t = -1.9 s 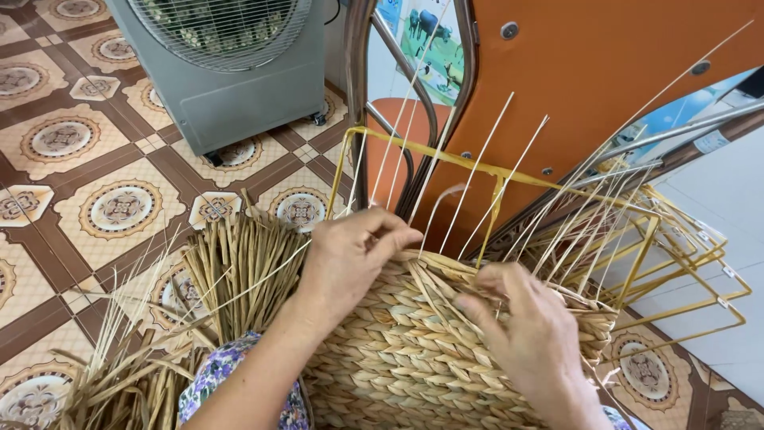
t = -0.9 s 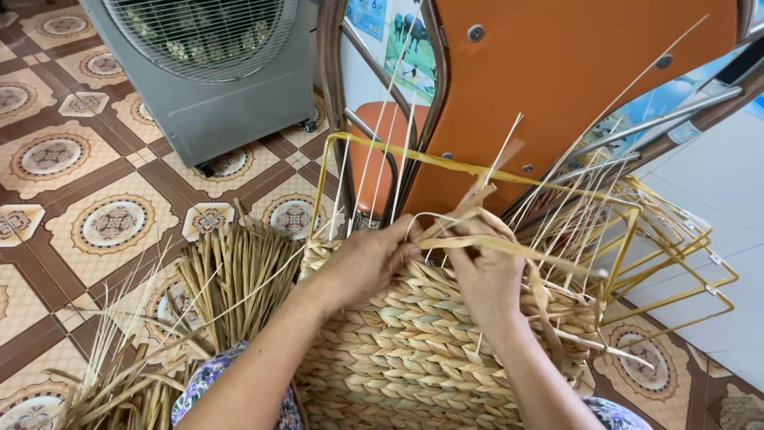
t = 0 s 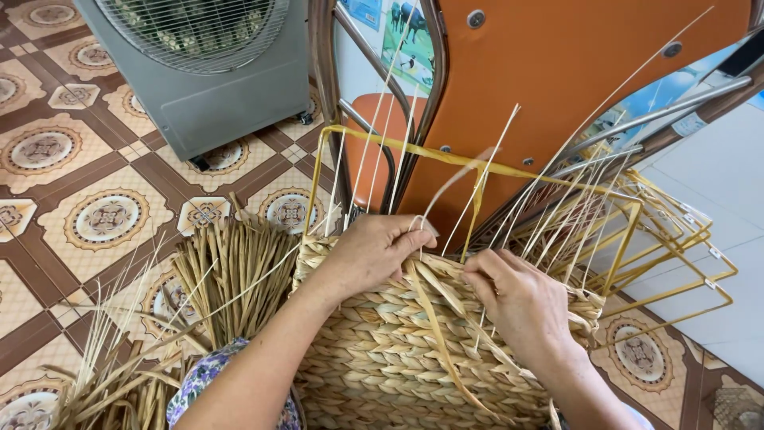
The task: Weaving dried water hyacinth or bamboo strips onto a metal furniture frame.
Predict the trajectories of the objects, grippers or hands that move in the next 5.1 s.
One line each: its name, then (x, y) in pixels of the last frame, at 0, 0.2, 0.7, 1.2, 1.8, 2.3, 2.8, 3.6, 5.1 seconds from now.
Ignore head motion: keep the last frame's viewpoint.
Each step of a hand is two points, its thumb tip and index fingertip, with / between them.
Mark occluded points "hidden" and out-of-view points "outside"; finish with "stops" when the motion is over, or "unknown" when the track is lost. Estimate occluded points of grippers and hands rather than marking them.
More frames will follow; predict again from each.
left hand: (428, 235)/(430, 244) (413, 237)/(409, 241) (457, 268)/(446, 270) (429, 258)/(431, 249) (463, 260)/(463, 263) (429, 242)/(427, 245) (461, 276)/(454, 277) (454, 251)/(442, 271) (306, 171)/(321, 163)
right hand: (466, 275)/(475, 274) (467, 302)/(487, 285) (492, 261)/(481, 253) (472, 230)/(470, 220) (461, 295)/(485, 254) (480, 308)/(502, 288) (481, 268)/(477, 258) (483, 264)/(475, 242) (588, 288)/(577, 282)

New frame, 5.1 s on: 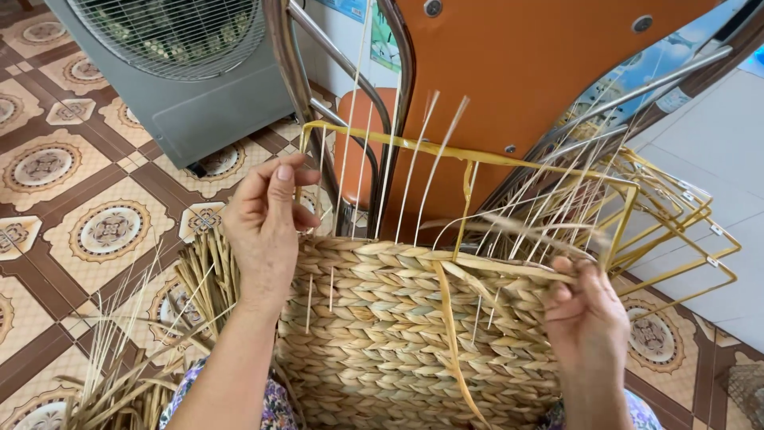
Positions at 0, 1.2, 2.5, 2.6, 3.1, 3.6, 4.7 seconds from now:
woven water hyacinth panel on yellow metal frame: (427, 311) (436, 297) (426, 300) (424, 301) (432, 304) (428, 301) (436, 301)
left hand: (284, 168)/(300, 159) (463, 259)/(451, 258) (469, 247)/(465, 244) (466, 241)/(462, 238) (467, 256)/(454, 260) (470, 249)/(469, 245) (480, 260)/(481, 266)
right hand: (580, 264)/(569, 260) (519, 289)/(516, 275) (504, 282)/(523, 279) (468, 309)/(490, 285) (520, 291)/(517, 271) (480, 267)/(476, 253) (529, 286)/(544, 247)

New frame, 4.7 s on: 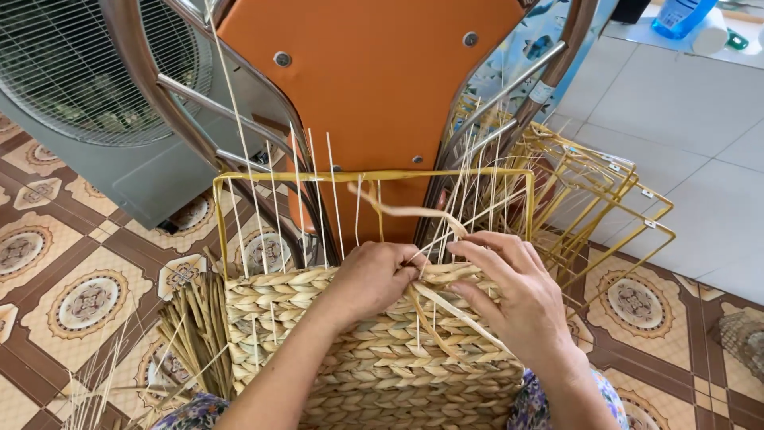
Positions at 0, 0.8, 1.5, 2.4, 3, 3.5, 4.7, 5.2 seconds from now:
left hand: (418, 268)/(423, 273) (425, 257)/(417, 233) (429, 264)/(422, 263) (444, 260)/(442, 271) (432, 247)/(431, 260) (436, 245)/(433, 255) outside outside
right hand: (454, 287)/(458, 247) (440, 315)/(461, 294) (455, 267)/(453, 254) (468, 276)/(475, 271) (447, 282)/(445, 249) (450, 281)/(456, 271) unknown

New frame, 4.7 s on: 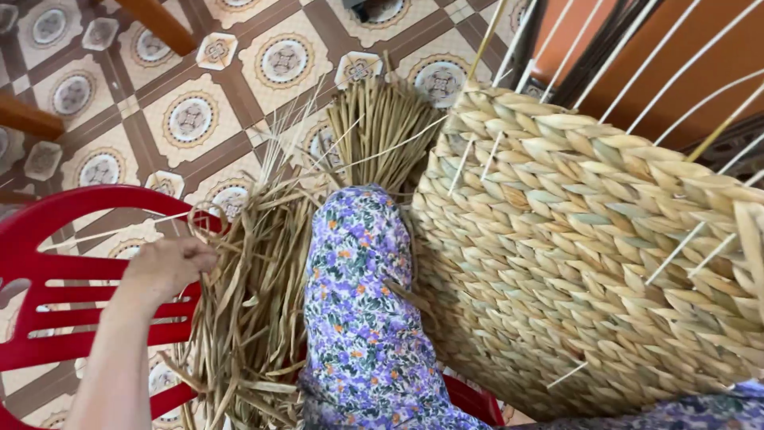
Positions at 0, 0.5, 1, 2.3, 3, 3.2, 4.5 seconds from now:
pale wide water hyacinth strip: hidden hidden (330, 92) (628, 247) (590, 238) (603, 233) (732, 322)
long tan water hyacinth strip: hidden hidden (303, 55) (723, 206) outside outside outside
left hand: (218, 253)/(215, 253) (245, 253)/(234, 261) (338, 128)/(371, 138) (685, 185)/(682, 182) (646, 169)/(646, 177) (653, 164)/(653, 159) outside

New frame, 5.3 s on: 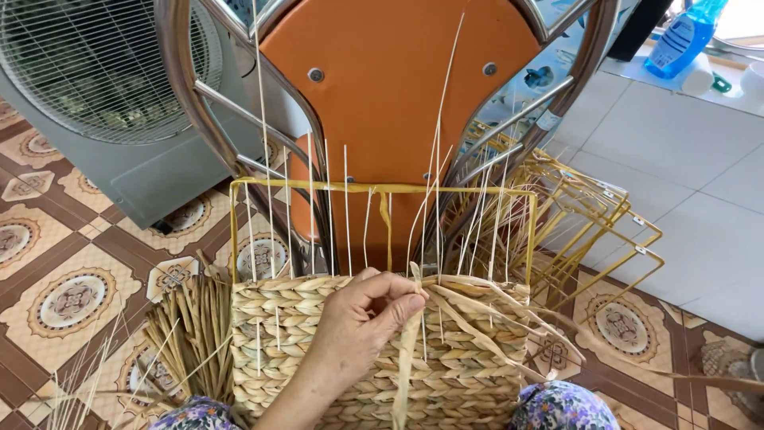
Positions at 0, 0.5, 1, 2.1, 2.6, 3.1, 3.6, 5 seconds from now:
woven water hyacinth panel on yellow metal frame: (382, 325) (382, 325) (382, 325) (382, 325) (392, 315) (393, 314) (396, 316) (388, 324)
pale wide water hyacinth strip: (407, 349) (434, 339) (434, 342) (453, 355) (485, 280) hidden hidden hidden
long tan water hyacinth strip: (668, 375) (448, 333) (446, 357) (464, 367) (669, 347) hidden hidden hidden
left hand: (419, 302)/(423, 304) (417, 293)/(419, 289) (411, 291)/(408, 286) (458, 319)/(460, 317) (435, 284)/(431, 278) (450, 282)/(445, 275) (450, 297)/(445, 294) (454, 277)/(451, 277)
right hand: (557, 355)/(552, 341) (446, 336)/(446, 339) (439, 340)/(439, 319) (462, 311)/(456, 287) (664, 267)/(663, 258) (471, 280)/(468, 271) (453, 284)/(451, 272) (499, 270)/(487, 267)

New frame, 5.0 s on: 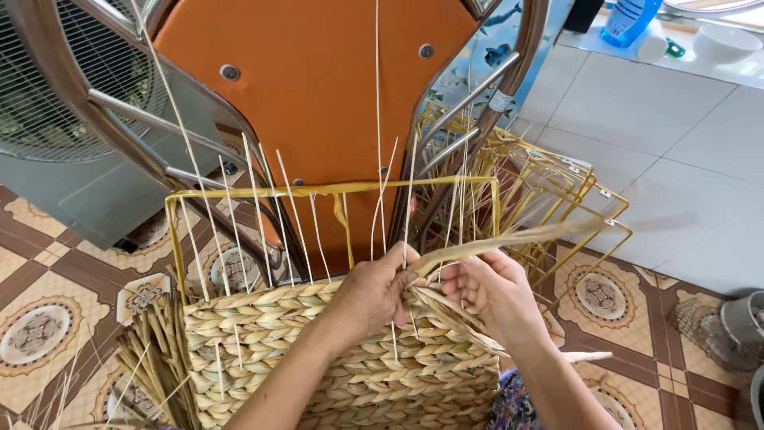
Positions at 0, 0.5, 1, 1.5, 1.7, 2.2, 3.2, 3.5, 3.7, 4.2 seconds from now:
left hand: (419, 271)/(418, 271) (434, 267)/(441, 266) (435, 267)/(426, 241) (451, 271)/(440, 278) (444, 260)/(428, 265) (441, 257)/(435, 264) (445, 250)/(440, 247) (468, 266)/(460, 267) (454, 253)/(444, 257) (452, 255)/(448, 258)
right hand: (467, 258)/(456, 256) (463, 281)/(476, 257) (444, 310)/(467, 282) (486, 258)/(479, 240) (482, 269)/(482, 251) (483, 259)/(473, 258) (457, 317)/(462, 300) (498, 256)/(481, 244) (496, 257)/(488, 243) (484, 261)/(475, 253)

